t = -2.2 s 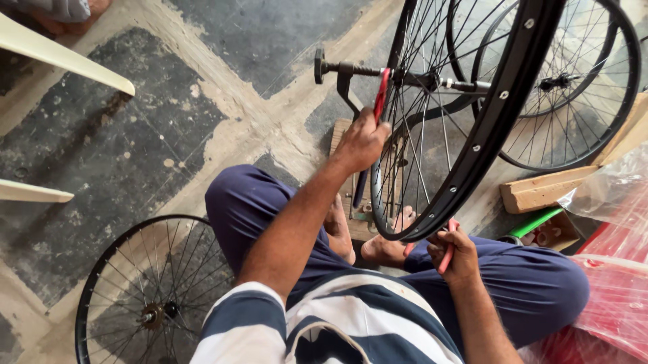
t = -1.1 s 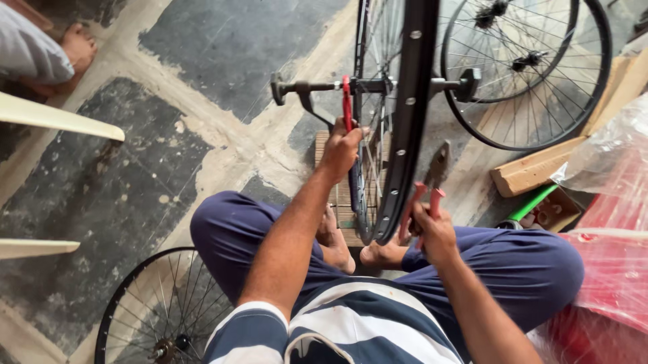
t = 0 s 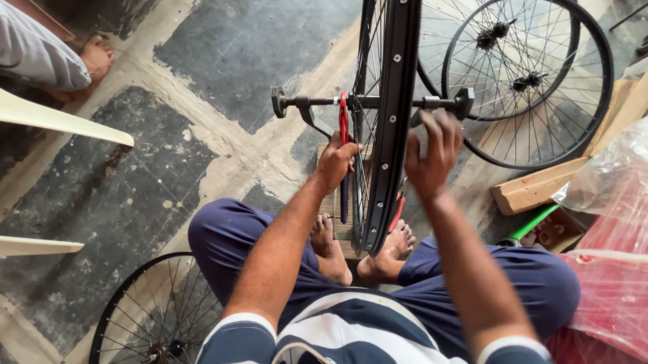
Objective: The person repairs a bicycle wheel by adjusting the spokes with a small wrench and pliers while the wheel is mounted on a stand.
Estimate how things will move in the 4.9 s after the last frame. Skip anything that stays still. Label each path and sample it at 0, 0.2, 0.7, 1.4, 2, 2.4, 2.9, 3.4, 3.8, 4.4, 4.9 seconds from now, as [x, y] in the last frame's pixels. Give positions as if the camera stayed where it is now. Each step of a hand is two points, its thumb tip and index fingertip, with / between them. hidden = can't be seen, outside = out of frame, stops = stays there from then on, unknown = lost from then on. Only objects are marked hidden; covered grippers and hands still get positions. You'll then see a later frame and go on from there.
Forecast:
steel combination pliers with red handles: [398, 206] [398, 206] [398, 206] [401, 201] [398, 176] [390, 165] [394, 169] [397, 173] [399, 176] [401, 182] [402, 186]
left hand: [357, 145]/[354, 143] [356, 143]/[353, 142] [357, 144]/[354, 142] [344, 149]/[347, 152] [351, 153]/[354, 148] [354, 153]/[354, 148] [355, 156]/[355, 149] [353, 154]/[352, 148] [354, 157]/[353, 150] [354, 157]/[351, 149] [355, 161]/[354, 157]
right hand: [412, 134]/[421, 121] [397, 101]/[394, 94] [399, 105]/[410, 83] [398, 186]/[402, 199] [388, 200]/[391, 170] [376, 169]/[380, 151] [380, 161]/[381, 157] [384, 167]/[379, 169] [380, 157]/[389, 140] [380, 163]/[381, 152] [390, 171]/[383, 168]

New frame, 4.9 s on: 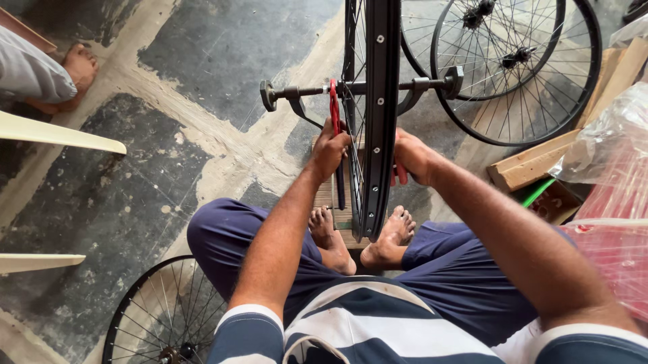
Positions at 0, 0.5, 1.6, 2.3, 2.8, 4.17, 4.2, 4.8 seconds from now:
black spoked bicycle wheel: [373, 88] [373, 88] [371, 79] [343, 145] [340, 139] [395, 89] [399, 89] [415, 132]
red water-pump pliers with dark blue grips: [337, 142] [299, 168] [483, 146] [423, 164] [422, 165] [422, 159] stops
steel combination pliers with red handles: [398, 162] [422, 175] [489, 158] [416, 170] [413, 172] hidden hidden [377, 175]
small round metal spoke wrench: hidden hidden hidden hidden hidden [409, 182] [410, 180] [387, 190]
left hand: [348, 141]/[348, 137] [314, 163]/[312, 148] [369, 233]/[360, 202] [354, 221]/[339, 225] [350, 227]/[340, 220] [364, 189]/[355, 160] [365, 189]/[355, 161] [356, 164]/[360, 159]
right hand: [384, 148]/[378, 146] [396, 201]/[400, 182] [464, 155]/[464, 155] [408, 172]/[425, 168] [410, 177]/[428, 166] [416, 177]/[411, 174] [413, 178]/[409, 173] [384, 190]/[381, 181]

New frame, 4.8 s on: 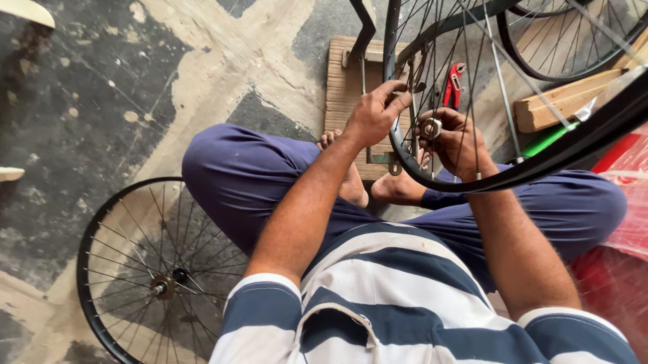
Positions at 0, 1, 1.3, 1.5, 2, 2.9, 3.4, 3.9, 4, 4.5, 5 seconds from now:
black spoked bicycle wheel: [496, 61] [475, 65] [475, 67] [475, 69] [473, 65] [478, 46] [469, 53] [480, 53] [481, 54] [478, 70] [467, 87]
small round metal spoke wrench: [431, 128] [424, 134] [415, 141] [415, 141] [420, 150] [411, 140] [430, 158] [411, 143] [408, 143] [402, 137] [403, 138]
left hand: [407, 92]/[405, 87] [408, 99]/[409, 92] [407, 99]/[409, 93] [407, 99]/[409, 94] [410, 107]/[414, 105] [405, 99]/[404, 96] [418, 114]/[416, 119] [408, 102]/[402, 97] [407, 104]/[402, 100] [407, 108]/[403, 103] [415, 143]/[421, 136]
right hand: [429, 129]/[425, 117] [428, 130]/[419, 119] [419, 135]/[412, 125] [414, 143]/[410, 128] [430, 154]/[409, 137] [401, 145]/[422, 139] [451, 160]/[425, 144] [424, 129]/[409, 131] [415, 144]/[403, 134] [403, 137]/[402, 126] [422, 171]/[423, 151]

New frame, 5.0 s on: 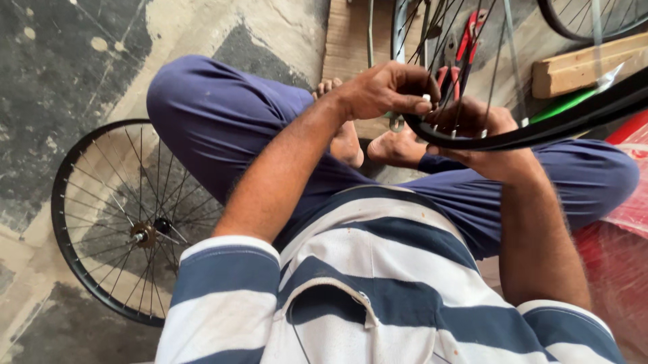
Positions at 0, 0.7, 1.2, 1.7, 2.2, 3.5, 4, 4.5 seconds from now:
black spoked bicycle wheel: [501, 45] [517, 10] [511, 12] [513, 15] [518, 17] outside outside [513, 8]
left hand: [430, 110]/[438, 103] [430, 74]/[421, 57] [439, 66]/[422, 27] [439, 70]/[424, 29] [422, 53]/[423, 44] [410, 108]/[413, 96] [414, 90]/[415, 50] [450, 143]/[447, 121]
right hand: [434, 142]/[438, 120] [427, 104]/[427, 92] [421, 88]/[419, 81] [410, 96]/[408, 86] [411, 108]/[428, 97] [429, 112]/[428, 97] [400, 104]/[400, 94] [432, 94]/[438, 79]

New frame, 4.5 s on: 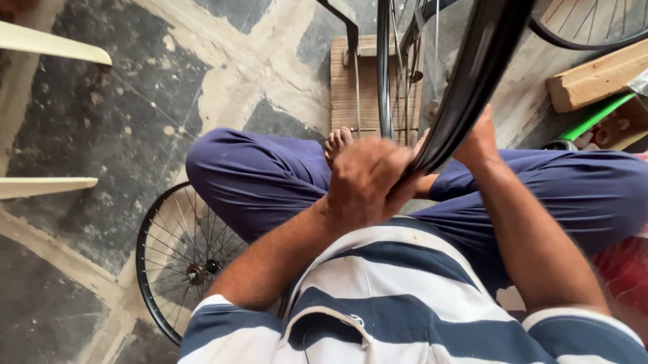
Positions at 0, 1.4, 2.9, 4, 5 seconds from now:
black spoked bicycle wheel: [440, 56] [459, 58] [475, 17] [468, 63] [453, 62]
small round metal spoke wrench: hidden [437, 114] hidden [408, 134] [411, 165]
left hand: [417, 170]/[409, 152] [399, 183]/[393, 165] [411, 120]/[401, 102] [410, 138]/[411, 123] [397, 168]/[423, 154]
right hand: [431, 120]/[435, 106] [436, 119]/[432, 107] [407, 159]/[408, 146] [434, 178]/[435, 171] [454, 179]/[455, 173]

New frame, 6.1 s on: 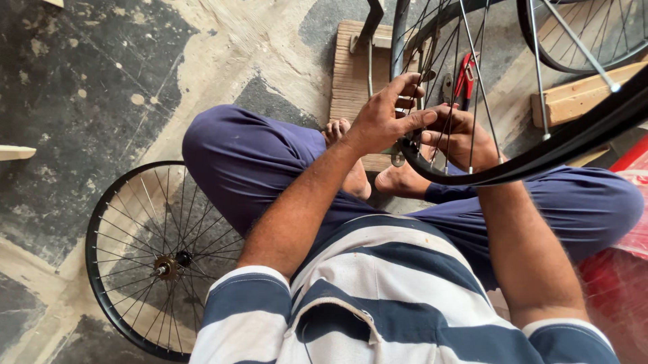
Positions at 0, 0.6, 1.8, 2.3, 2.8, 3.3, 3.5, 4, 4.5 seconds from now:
black spoked bicycle wheel: [496, 61] [493, 56] [483, 54] [487, 55] [500, 46] [503, 65] [520, 70] [484, 84] [484, 88]
small round metal spoke wrench: [418, 138] [427, 148] [416, 139] [418, 145] [420, 149] [424, 132] [425, 125] [462, 120] [456, 121]
left hand: [434, 117]/[420, 76] [439, 121]/[438, 86] [420, 104]/[403, 63] [421, 110]/[406, 64] [419, 116]/[409, 76] [445, 154]/[438, 133] [491, 194]/[476, 157] [399, 180]/[400, 161] [403, 183]/[404, 163]
right hand: [423, 137]/[418, 122] [446, 145]/[430, 128] [427, 140]/[413, 124] [433, 143]/[416, 130] [423, 157]/[415, 145] [405, 155]/[403, 130] [422, 136]/[423, 114] [456, 125]/[466, 114] [449, 126]/[457, 114]

